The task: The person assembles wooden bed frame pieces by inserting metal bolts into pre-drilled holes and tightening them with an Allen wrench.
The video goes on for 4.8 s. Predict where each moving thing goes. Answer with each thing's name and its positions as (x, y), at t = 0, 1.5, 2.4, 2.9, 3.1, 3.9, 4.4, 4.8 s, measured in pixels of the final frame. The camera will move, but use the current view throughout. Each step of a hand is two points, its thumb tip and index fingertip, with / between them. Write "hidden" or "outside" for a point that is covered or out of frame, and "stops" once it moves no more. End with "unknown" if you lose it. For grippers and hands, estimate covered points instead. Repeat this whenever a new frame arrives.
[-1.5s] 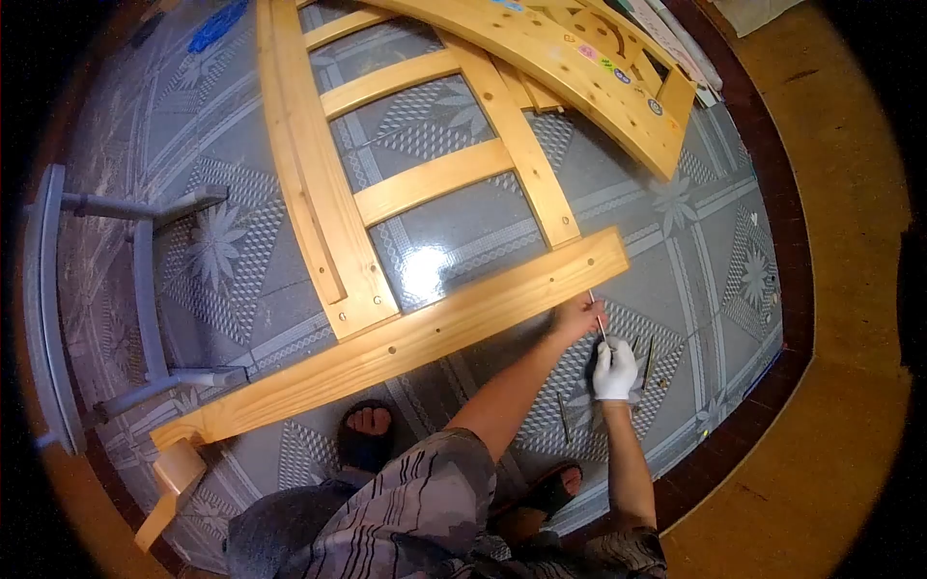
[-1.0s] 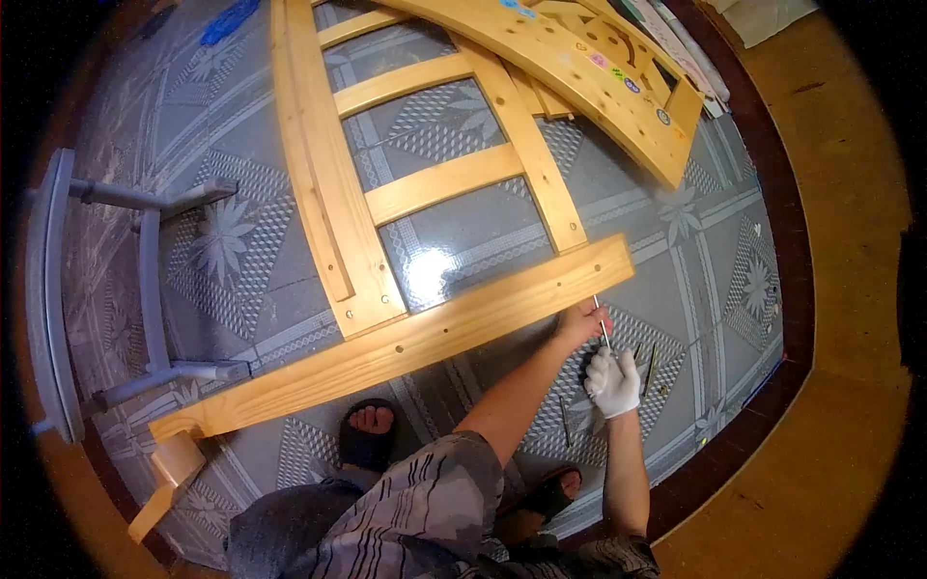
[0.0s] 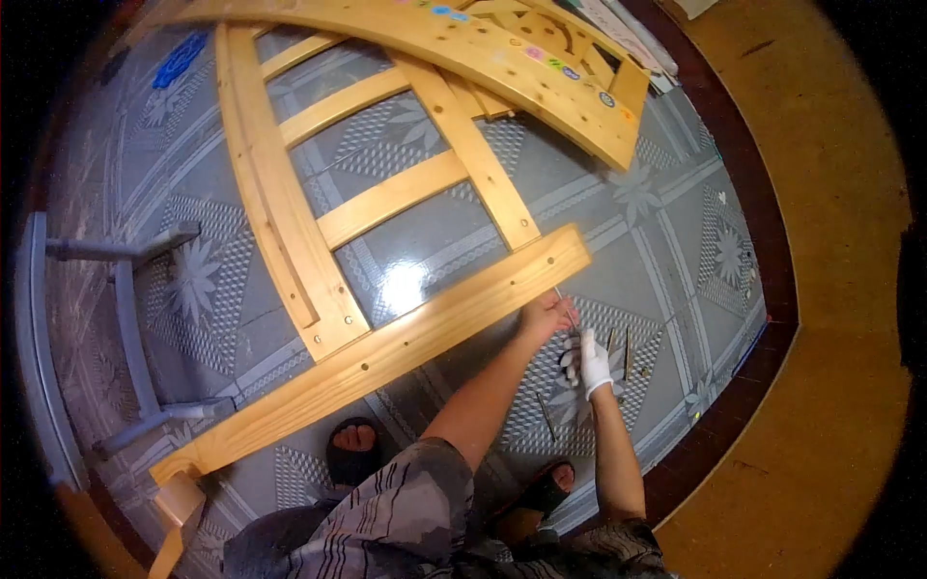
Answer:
right hand: (582, 331)/(571, 344) (593, 333)/(585, 349) (583, 335)/(579, 348) (592, 335)/(589, 344) (606, 331)/(589, 349) (572, 344)/(573, 346) (593, 333)/(575, 350) (584, 337)/(579, 344)

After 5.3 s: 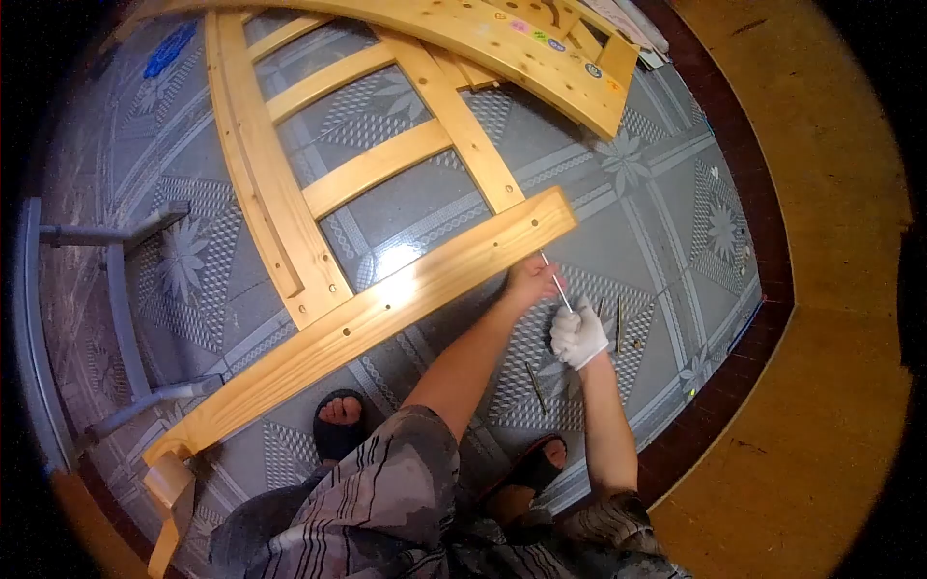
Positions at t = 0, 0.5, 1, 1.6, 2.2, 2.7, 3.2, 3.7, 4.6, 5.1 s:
right hand: (584, 297)/(570, 318) (588, 299)/(580, 315) (561, 308)/(574, 313) (573, 302)/(570, 307) (589, 299)/(576, 319) (567, 306)/(574, 312) (580, 298)/(572, 310) (585, 311)/(582, 309) (562, 311)/(566, 313) (579, 303)/(562, 322)

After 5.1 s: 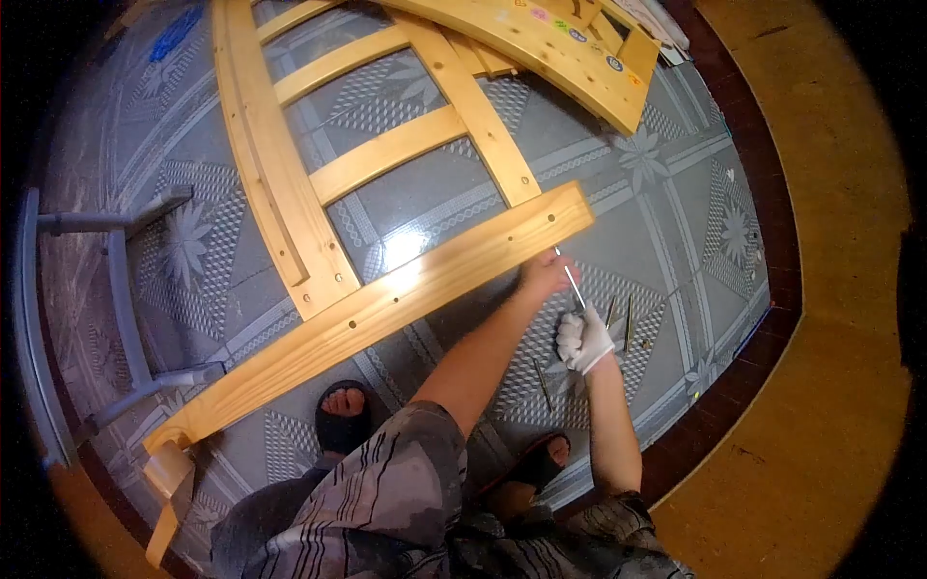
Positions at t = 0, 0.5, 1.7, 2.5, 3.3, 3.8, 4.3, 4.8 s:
left hand: (565, 257)/(569, 261) (568, 259)/(570, 262) (558, 246)/(566, 251) (559, 246)/(560, 245) (560, 260)/(563, 260) (554, 264)/(560, 263) (563, 262)/(566, 260) (566, 260)/(570, 262)
right hand: (591, 301)/(573, 319) (594, 296)/(594, 307) (583, 306)/(584, 302) (592, 315)/(580, 318) (589, 304)/(583, 327) (578, 305)/(573, 311) (589, 307)/(590, 309) (603, 303)/(596, 320)

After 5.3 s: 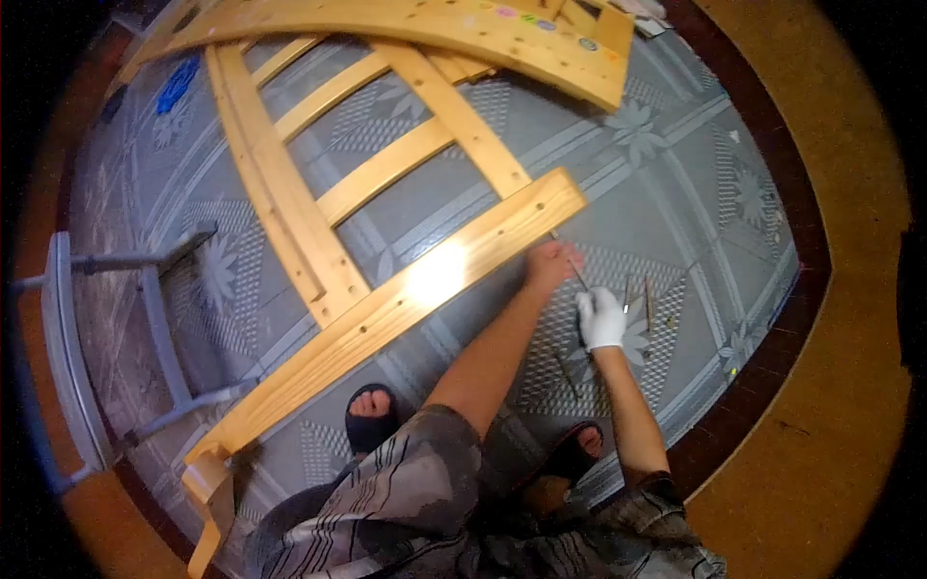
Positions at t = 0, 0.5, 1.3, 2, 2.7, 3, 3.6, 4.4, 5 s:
silver Allen wrench: (578, 276) (506, 381) (413, 368) (410, 365) (411, 369) (412, 372) (412, 369) (425, 370) (489, 387)
slatted wooden bed frame with post: (375, 316) (375, 316) (375, 316) (375, 316) (375, 316) (375, 316) (382, 317) (384, 320) (360, 330)
left hand: (570, 246)/(574, 248) (492, 336)/(496, 336) (402, 353)/(406, 351) (406, 351)/(410, 350) (403, 354)/(409, 352) (405, 353)/(411, 351) (334, 391)/(317, 345) (329, 391)/(309, 356) (321, 393)/(300, 354)
right hand: (584, 295)/(592, 296) (510, 374)/(514, 375) (422, 388)/(422, 398) (417, 380)/(420, 386) (425, 394)/(443, 403) (427, 385)/(420, 404) (425, 391)/(422, 409) (446, 384)/(444, 395) (360, 344)/(374, 321)

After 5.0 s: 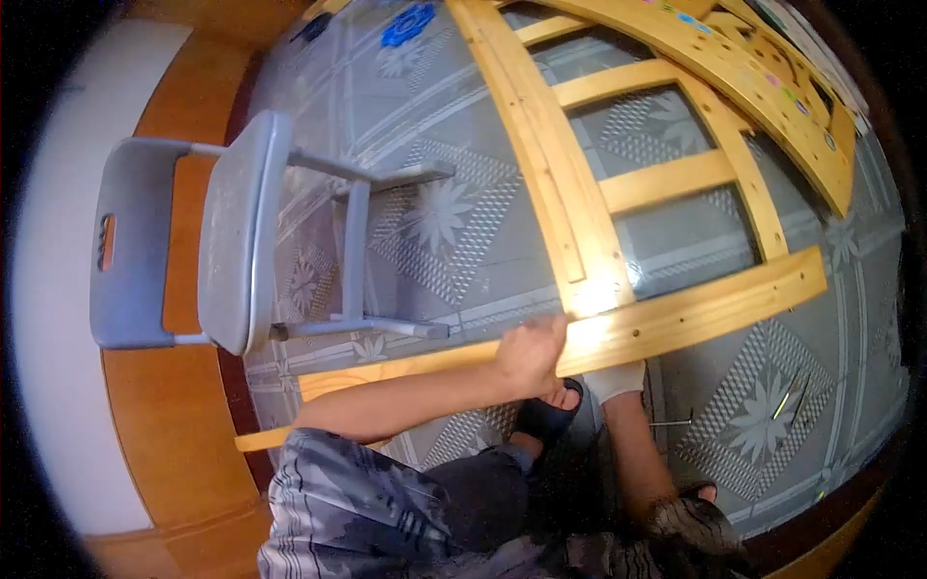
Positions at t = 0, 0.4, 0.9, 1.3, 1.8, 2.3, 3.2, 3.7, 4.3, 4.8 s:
silver Allen wrench: (671, 423) (671, 423) (671, 423) (671, 423) (671, 423) (690, 411) (727, 385) (808, 351) (790, 321) (790, 321)
slatted wooden bed frame with post: (623, 333) (619, 337) (620, 345) (623, 343) (614, 322) (632, 307) (646, 299) stops
grey folding chair: (239, 232) (239, 232) (245, 238) (252, 278) (251, 272) (267, 282) (625, 410) stops
left hand: (553, 375)/(554, 333) (542, 337)/(538, 304) (406, 328)/(411, 320) (416, 361)/(413, 366) (433, 351)/(433, 353) (457, 318)/(455, 321) (671, 409)/(668, 397) (792, 350)/(790, 356) (793, 326)/(793, 324) (789, 321)/(789, 322)
right hand: (595, 341)/(608, 324) (585, 326)/(603, 305) (628, 326)/(612, 314) (624, 329)/(610, 313) (619, 313)/(609, 295) (648, 330)/(623, 332) (741, 405)/(739, 407) (817, 359)/(813, 358) (794, 339)/(789, 342) (793, 336)/(791, 349)

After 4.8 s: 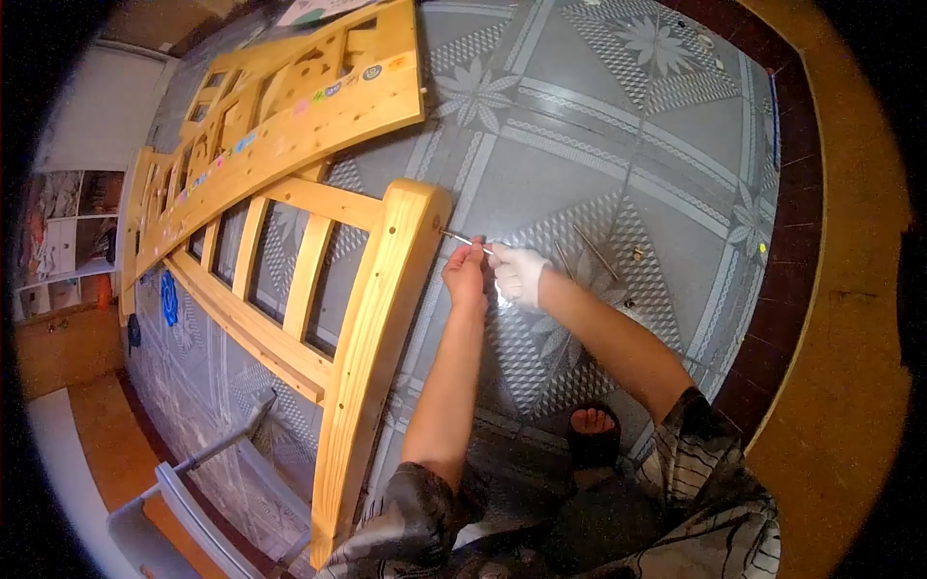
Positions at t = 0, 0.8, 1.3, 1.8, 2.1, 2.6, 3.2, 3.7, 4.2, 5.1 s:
left hand: (475, 245)/(479, 242) (469, 238)/(472, 232) (467, 237)/(470, 229) (468, 235)/(473, 231) (472, 239)/(475, 233) (470, 236)/(474, 229) (455, 229)/(457, 223) (452, 228)/(457, 226) (454, 233)/(457, 223) (445, 229)/(448, 229)
right hand: (495, 246)/(497, 263) (488, 257)/(499, 255) (514, 268)/(518, 268) (531, 276)/(535, 275) (520, 272)/(524, 260) (519, 251)/(528, 266) (516, 258)/(525, 253) (521, 245)/(524, 265) (514, 258)/(529, 272) (516, 250)/(511, 280)

